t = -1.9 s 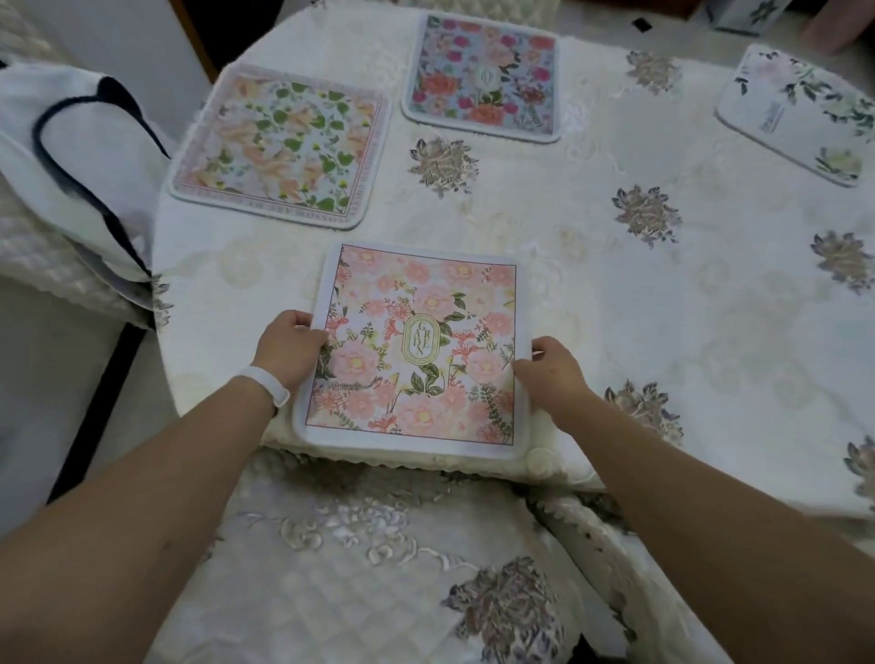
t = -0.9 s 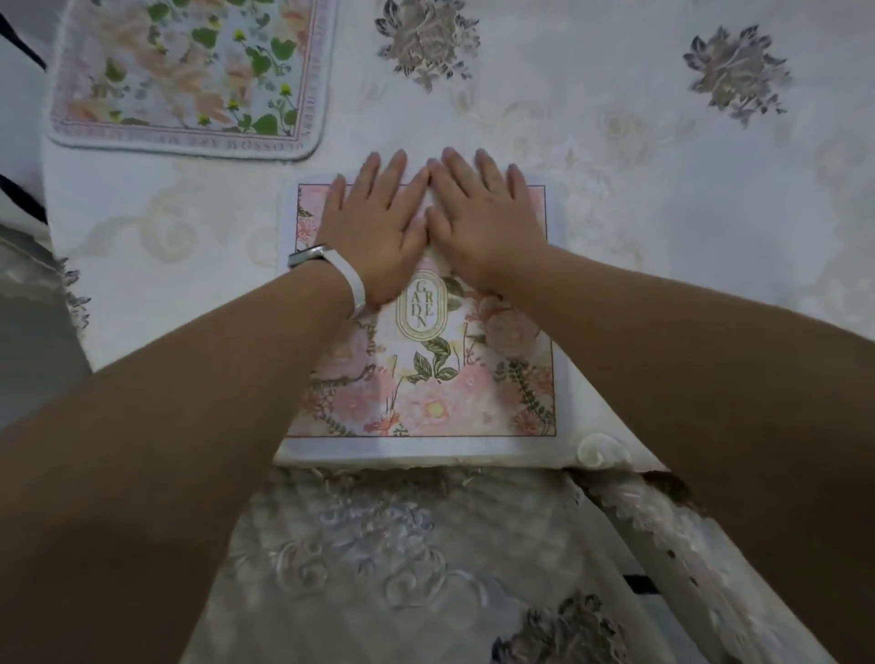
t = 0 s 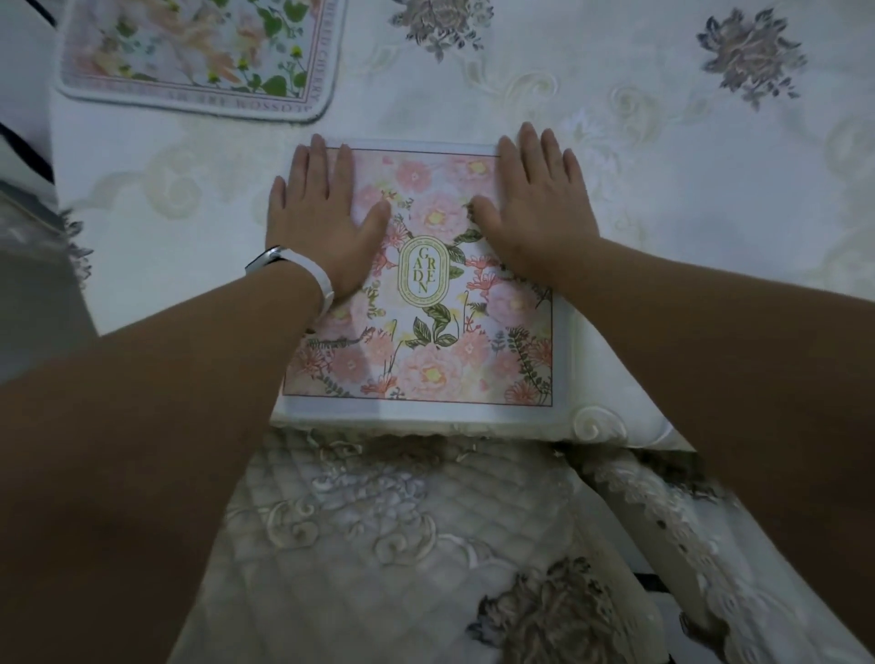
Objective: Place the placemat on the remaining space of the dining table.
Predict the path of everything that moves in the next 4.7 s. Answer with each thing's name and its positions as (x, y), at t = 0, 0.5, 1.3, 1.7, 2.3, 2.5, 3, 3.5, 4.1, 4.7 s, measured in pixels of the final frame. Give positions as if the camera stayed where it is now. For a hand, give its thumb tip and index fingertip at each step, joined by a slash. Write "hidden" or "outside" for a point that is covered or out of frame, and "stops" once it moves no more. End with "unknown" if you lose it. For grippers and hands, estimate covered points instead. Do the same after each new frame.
left hand: (381, 204)/(340, 146) (373, 329)/(334, 259) (450, 323)/(430, 220) (433, 192)/(428, 131) (369, 256)/(331, 197) (355, 307)/(320, 246) (375, 375)/(351, 334) (720, 435)/(666, 364) outside outside
right hand: (480, 196)/(511, 139) (482, 332)/(491, 269) (423, 273)/(440, 209) (444, 170)/(454, 125) (508, 234)/(528, 182) (527, 295)/(540, 237) (592, 350)/(587, 297) outside outside outside

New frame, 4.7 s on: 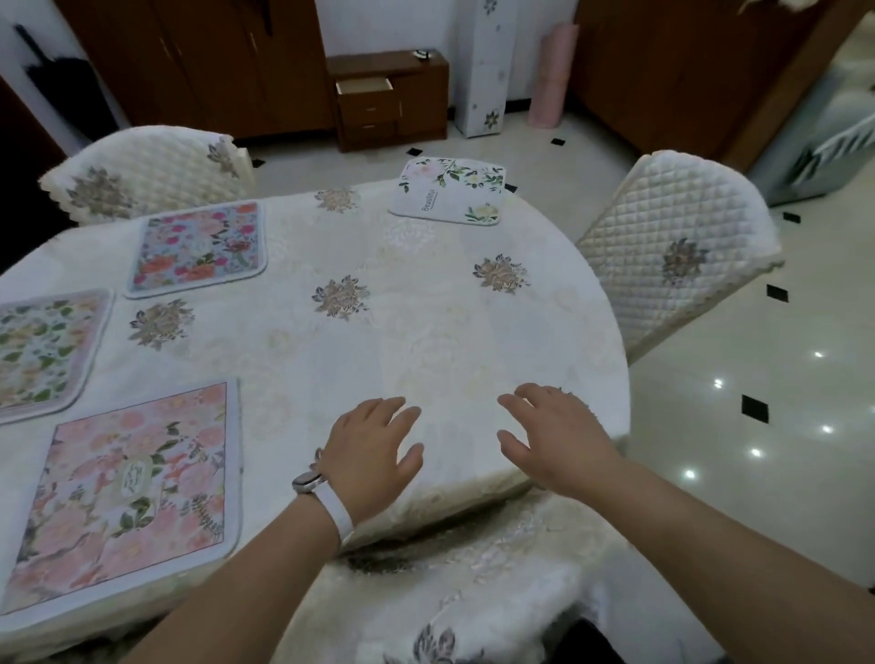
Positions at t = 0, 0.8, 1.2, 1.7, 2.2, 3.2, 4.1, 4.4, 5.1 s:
white 'Beautiful' floral placemat: (450, 190) (450, 190) (450, 190) (450, 190) (450, 190) (456, 186) (462, 182) (477, 199) (501, 262)
left hand: (416, 447)/(411, 422) (716, 349)/(689, 332) (696, 307)/(670, 296) (598, 258)/(573, 259) (540, 252)/(517, 250) (503, 230)/(487, 241) (488, 217)/(482, 221) (501, 229)/(492, 231) (526, 290)/(517, 279)
right hand: (504, 434)/(505, 404) (795, 331)/(776, 316) (767, 297)/(747, 283) (681, 224)/(667, 216) (594, 217)/(578, 210) (498, 219)/(494, 215) (510, 224)/(510, 214) (524, 240)/(522, 231) (538, 249)/(528, 242)

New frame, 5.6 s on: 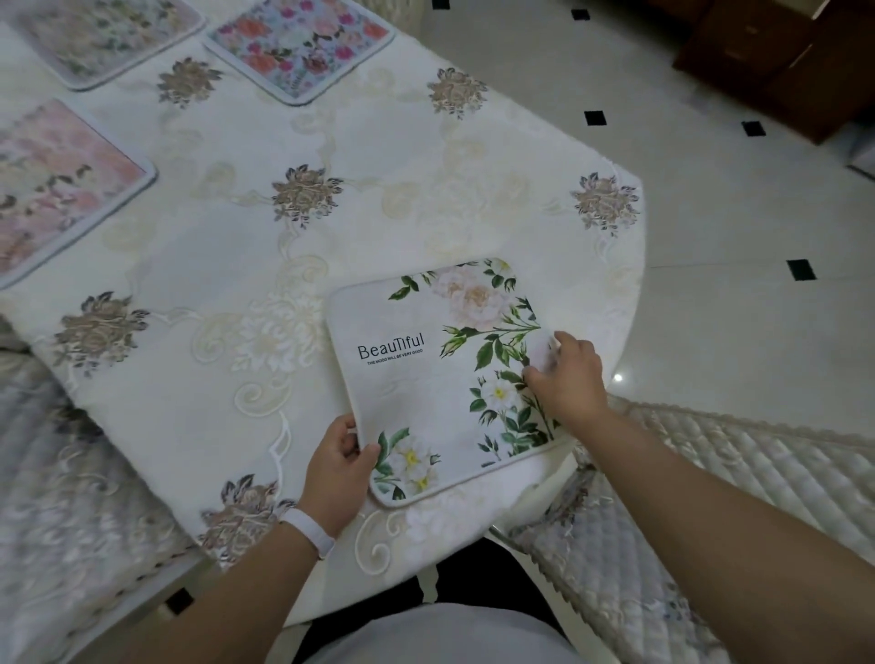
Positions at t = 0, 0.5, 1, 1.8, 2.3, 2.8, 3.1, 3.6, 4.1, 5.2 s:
white 'Beautiful' floral placemat: (446, 374) (448, 374) (454, 367) (466, 358) stops
left hand: (373, 446)/(373, 427) (396, 460)/(393, 437) (426, 458)/(414, 447) (464, 308)/(462, 270) (506, 300)/(502, 258) (420, 359)/(418, 314) (423, 422)/(426, 383) (471, 372)/(487, 318) (480, 282)/(483, 241) (476, 500)/(485, 451)
right hand: (528, 369)/(557, 337) (540, 336)/(539, 329) (534, 306)/(533, 291) (469, 310)/(475, 271) (524, 323)/(539, 287) (480, 388)/(501, 346) (421, 445)/(436, 399) (446, 380)/(484, 337) (512, 309)/(542, 281) (562, 537)/(568, 497)

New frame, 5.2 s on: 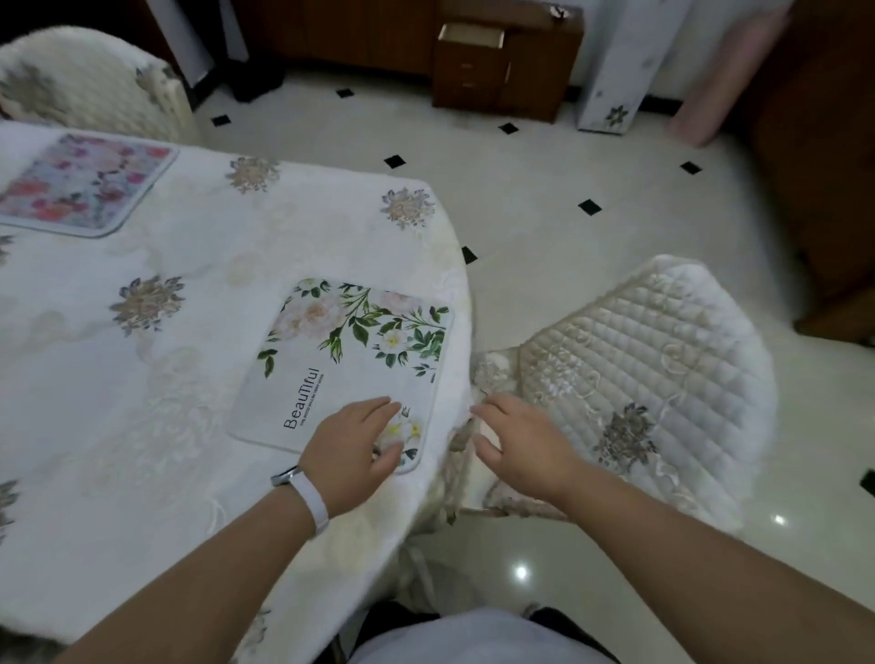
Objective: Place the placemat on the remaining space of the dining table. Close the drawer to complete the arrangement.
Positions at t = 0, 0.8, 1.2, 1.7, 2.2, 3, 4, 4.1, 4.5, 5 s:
left hand: (399, 444)/(395, 411) outside/(862, 394) outside outside (833, 173)/(804, 163) (782, 36)/(756, 29) outside outside outside outside
right hand: (475, 433)/(472, 410) outside outside outside outside (812, 49)/(793, 53) outside outside outside outside

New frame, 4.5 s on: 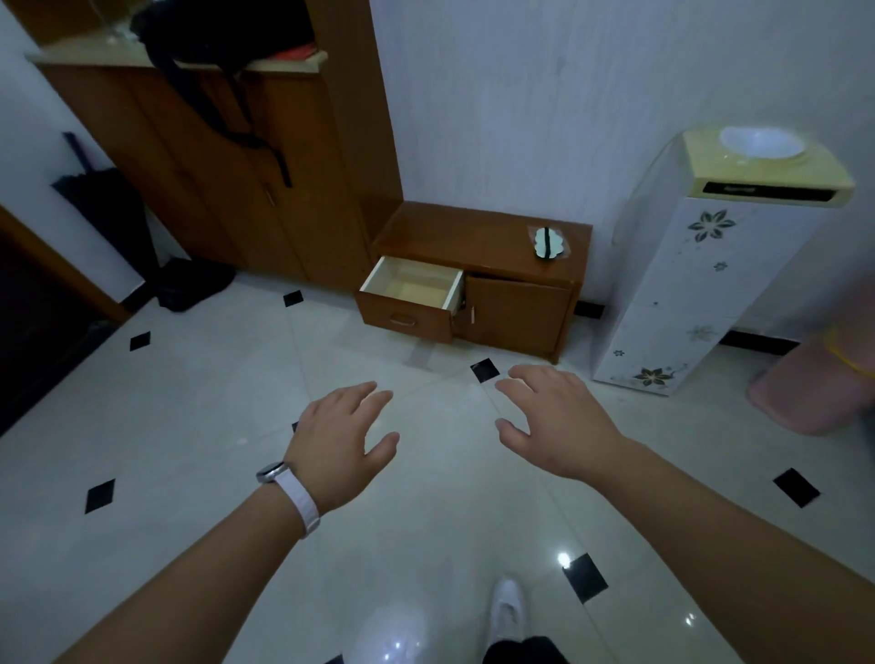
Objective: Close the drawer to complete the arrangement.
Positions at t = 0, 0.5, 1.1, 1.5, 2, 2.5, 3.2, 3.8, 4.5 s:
wooden drawer: (410, 292) (410, 292) (410, 292) (410, 292) (410, 292) (411, 297) (419, 287) (428, 281) (434, 276)
left hand: (393, 435)/(383, 402) (377, 336)/(370, 319) (336, 269)/(338, 267) (358, 271)/(359, 275) (389, 306)/(381, 298) (400, 310)/(372, 294) (409, 293)/(383, 283) (417, 285)/(392, 274) (423, 275)/(401, 266)
right hand: (501, 422)/(501, 387) (458, 328)/(459, 309) (384, 262)/(393, 259) (389, 254)/(394, 253) (409, 269)/(411, 261) (416, 265)/(413, 249) stops

